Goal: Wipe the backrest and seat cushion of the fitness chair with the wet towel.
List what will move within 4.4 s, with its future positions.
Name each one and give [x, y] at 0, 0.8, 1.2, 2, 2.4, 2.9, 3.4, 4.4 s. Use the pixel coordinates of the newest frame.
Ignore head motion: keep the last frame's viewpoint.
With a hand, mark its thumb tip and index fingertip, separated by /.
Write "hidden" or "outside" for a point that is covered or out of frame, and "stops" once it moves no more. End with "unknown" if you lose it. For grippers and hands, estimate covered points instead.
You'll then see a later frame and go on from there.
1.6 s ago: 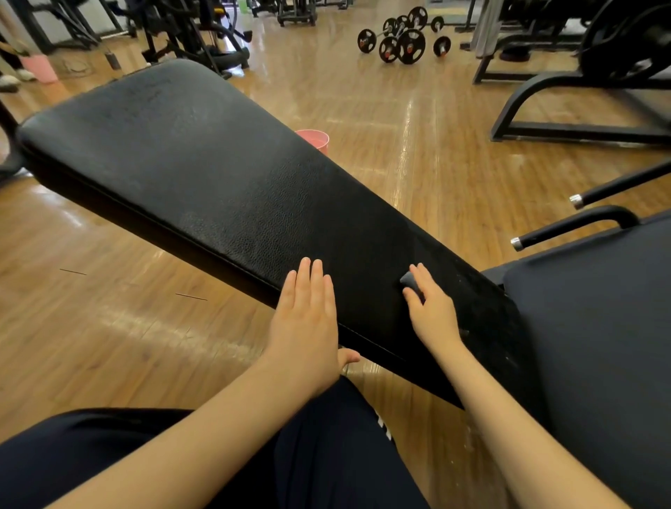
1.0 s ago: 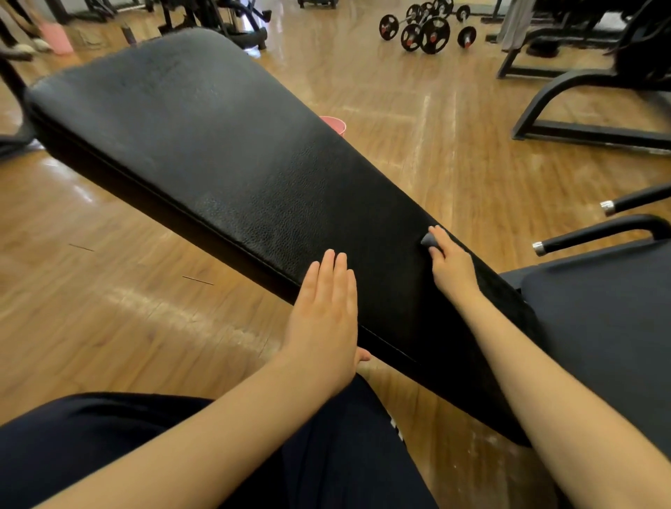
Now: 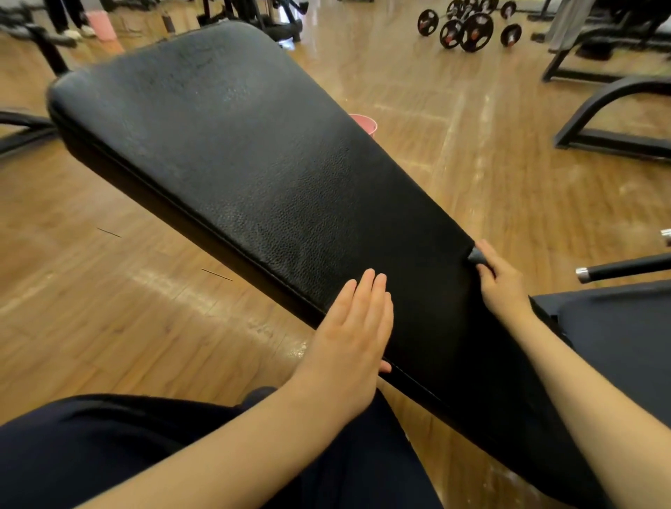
small gray towel: [477, 257] [469, 300] [446, 365] [477, 340] [471, 257] [489, 264] [507, 282] [469, 389]
left hand: [395, 351]/[385, 278] [398, 346]/[394, 274] [397, 345]/[394, 274] [420, 362]/[397, 275] [387, 383]/[368, 295] [389, 380]/[368, 293] [388, 380]/[367, 291] [414, 358]/[397, 274]
right hand: [479, 265]/[473, 242] [472, 308]/[473, 279] [445, 375]/[448, 333] [480, 350]/[472, 316] [472, 263]/[465, 247] [488, 268]/[476, 256] [508, 287]/[506, 268] [471, 405]/[472, 361]

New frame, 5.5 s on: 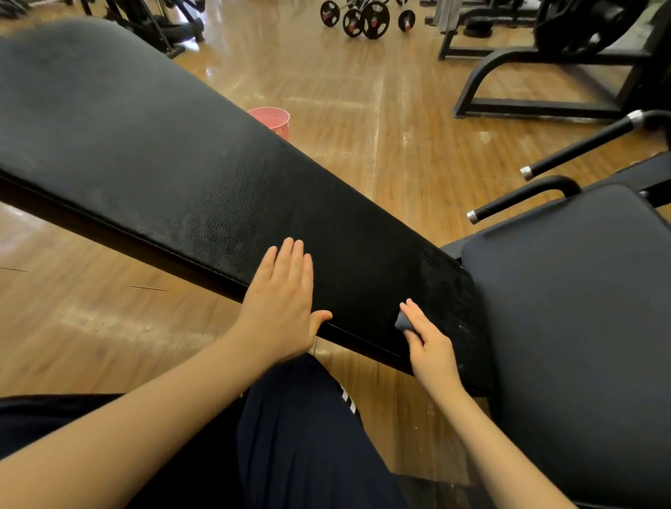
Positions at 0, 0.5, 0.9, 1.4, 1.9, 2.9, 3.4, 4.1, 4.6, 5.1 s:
small gray towel: [405, 322] [418, 247] [423, 243] [424, 281] [408, 325] [448, 351] [435, 316] [439, 284] [436, 257] [450, 263]
left hand: [333, 301]/[306, 239] [357, 293]/[335, 239] [354, 291]/[334, 238] [352, 290]/[334, 239] [351, 290]/[334, 240] [362, 302]/[335, 241] [404, 319]/[379, 265] [402, 318]/[379, 264] [401, 322]/[375, 271] [399, 321]/[375, 271]
right hand: [406, 330]/[401, 301] [419, 252]/[414, 239] [425, 247]/[421, 235] [427, 282]/[424, 265] [407, 331]/[407, 303] [446, 358]/[448, 332] [435, 321]/[435, 299] [440, 286]/[442, 269] [438, 263]/[434, 247] [454, 267]/[451, 256]

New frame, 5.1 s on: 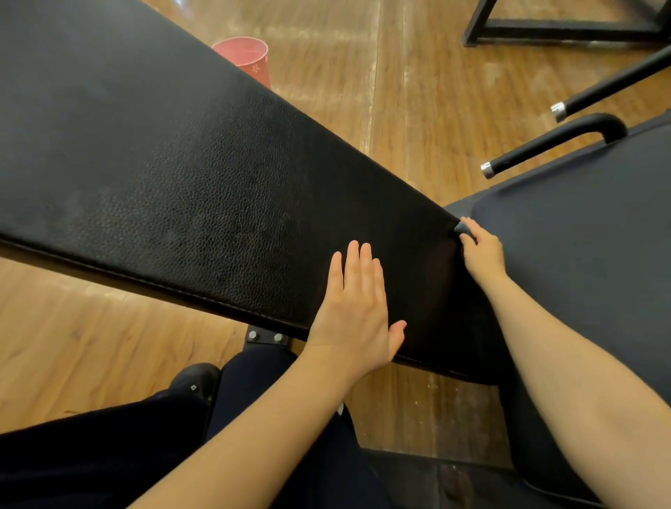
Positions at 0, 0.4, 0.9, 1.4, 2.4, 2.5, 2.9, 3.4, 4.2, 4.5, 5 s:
small gray towel: [462, 229] [469, 257] [472, 345] [466, 341] [491, 331] [487, 342] [488, 281] [490, 302] [481, 236] [460, 228] [469, 232]
left hand: [401, 313]/[371, 249] [404, 307]/[374, 242] [405, 310]/[375, 246] [407, 311]/[376, 246] [406, 309]/[376, 245] [407, 310]/[376, 244] [407, 308]/[376, 244] [410, 310]/[375, 248] [400, 312]/[363, 265] stops
right hand: [466, 234]/[463, 220] [472, 261]/[472, 244] [475, 352]/[477, 325] [467, 352]/[468, 320] [493, 339]/[496, 316] [491, 350]/[494, 325] [490, 287]/[489, 271] [491, 306]/[493, 287] [485, 240]/[471, 232] [462, 234]/[459, 215] [474, 235]/[473, 223]

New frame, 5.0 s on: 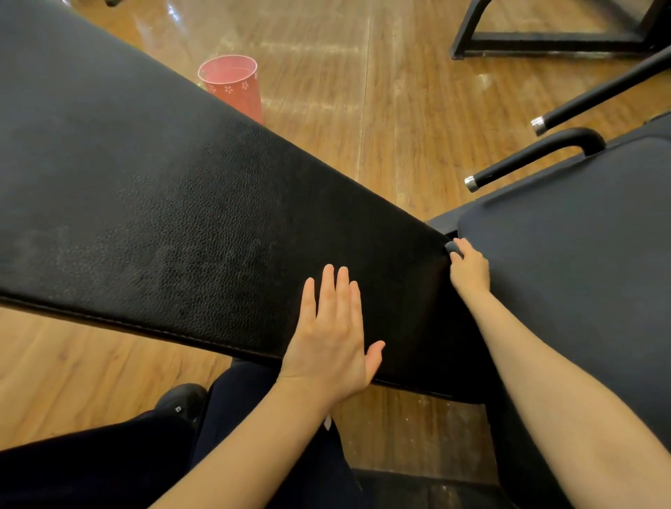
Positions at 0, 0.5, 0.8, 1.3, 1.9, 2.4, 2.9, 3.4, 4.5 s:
small gray towel: [453, 248] [465, 299] [422, 314] [471, 360] [425, 351] [334, 348] [218, 323] [194, 318] [81, 316]
left hand: [374, 338]/[339, 290] [378, 342]/[340, 297] [380, 334]/[348, 272] [386, 336]/[356, 271] [234, 375]/[224, 286] [210, 404]/[199, 291] [214, 400]/[192, 285] [14, 288]/outside outside
right hand: [457, 251]/[456, 239] [467, 304]/[465, 283] [425, 321]/[427, 293] [473, 369]/[474, 344] [422, 367]/[428, 325] [341, 365]/[327, 317] [216, 335]/[205, 283] [202, 327]/[173, 279] [88, 331]/[51, 268]

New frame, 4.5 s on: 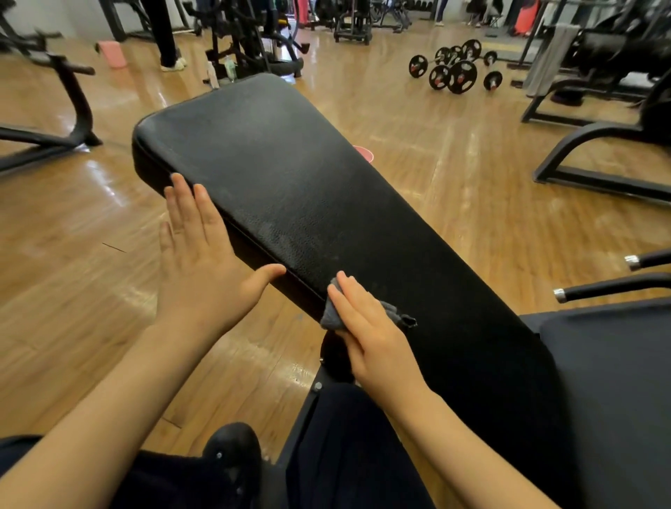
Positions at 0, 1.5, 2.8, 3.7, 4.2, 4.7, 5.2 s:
small gray towel: [338, 312] [151, 127] [282, 224] [451, 344] [431, 333] [497, 371] [562, 430]
left hand: [284, 262]/[195, 180] [254, 236]/[137, 143] [268, 228]/[178, 141] [382, 308]/[325, 233] [376, 335]/[339, 256] [363, 337]/[328, 263] [363, 326]/[327, 261]
right hand: [340, 323]/[329, 279] [166, 133]/[143, 94] [290, 234]/[274, 193] [453, 357]/[454, 323] [433, 345]/[434, 311] [501, 377]/[503, 355] [565, 439]/[564, 425]

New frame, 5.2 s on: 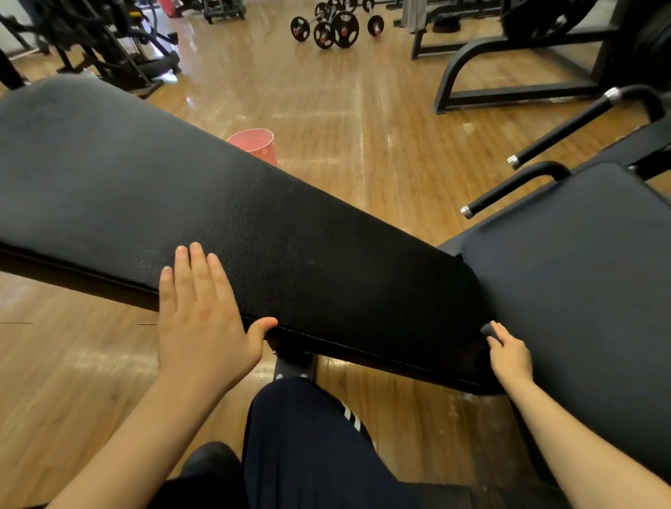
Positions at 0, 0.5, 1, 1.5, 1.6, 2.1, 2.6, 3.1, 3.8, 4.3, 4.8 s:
small gray towel: [489, 331] [447, 297] [453, 292] [391, 273] [395, 274] [286, 244] [155, 187] [136, 174] [86, 131] [229, 180] [315, 224]
left hand: [261, 311]/[196, 261] [263, 319]/[198, 263] [263, 324]/[200, 264] [268, 324]/[202, 261] [271, 320]/[203, 256] [250, 293]/[160, 234] [238, 283]/[146, 250] [242, 300]/[144, 239] [250, 316]/[146, 250] [243, 305]/[135, 243] [240, 292]/[152, 256]
right hand: [491, 338]/[490, 325] [447, 298]/[456, 287] [454, 300]/[454, 293] [395, 278]/[398, 259] [400, 279]/[406, 263] [292, 254]/[283, 222] [167, 195]/[144, 164] [152, 184]/[124, 158] [104, 142]/[73, 112] [235, 188]/[222, 161] [318, 231]/[313, 208]

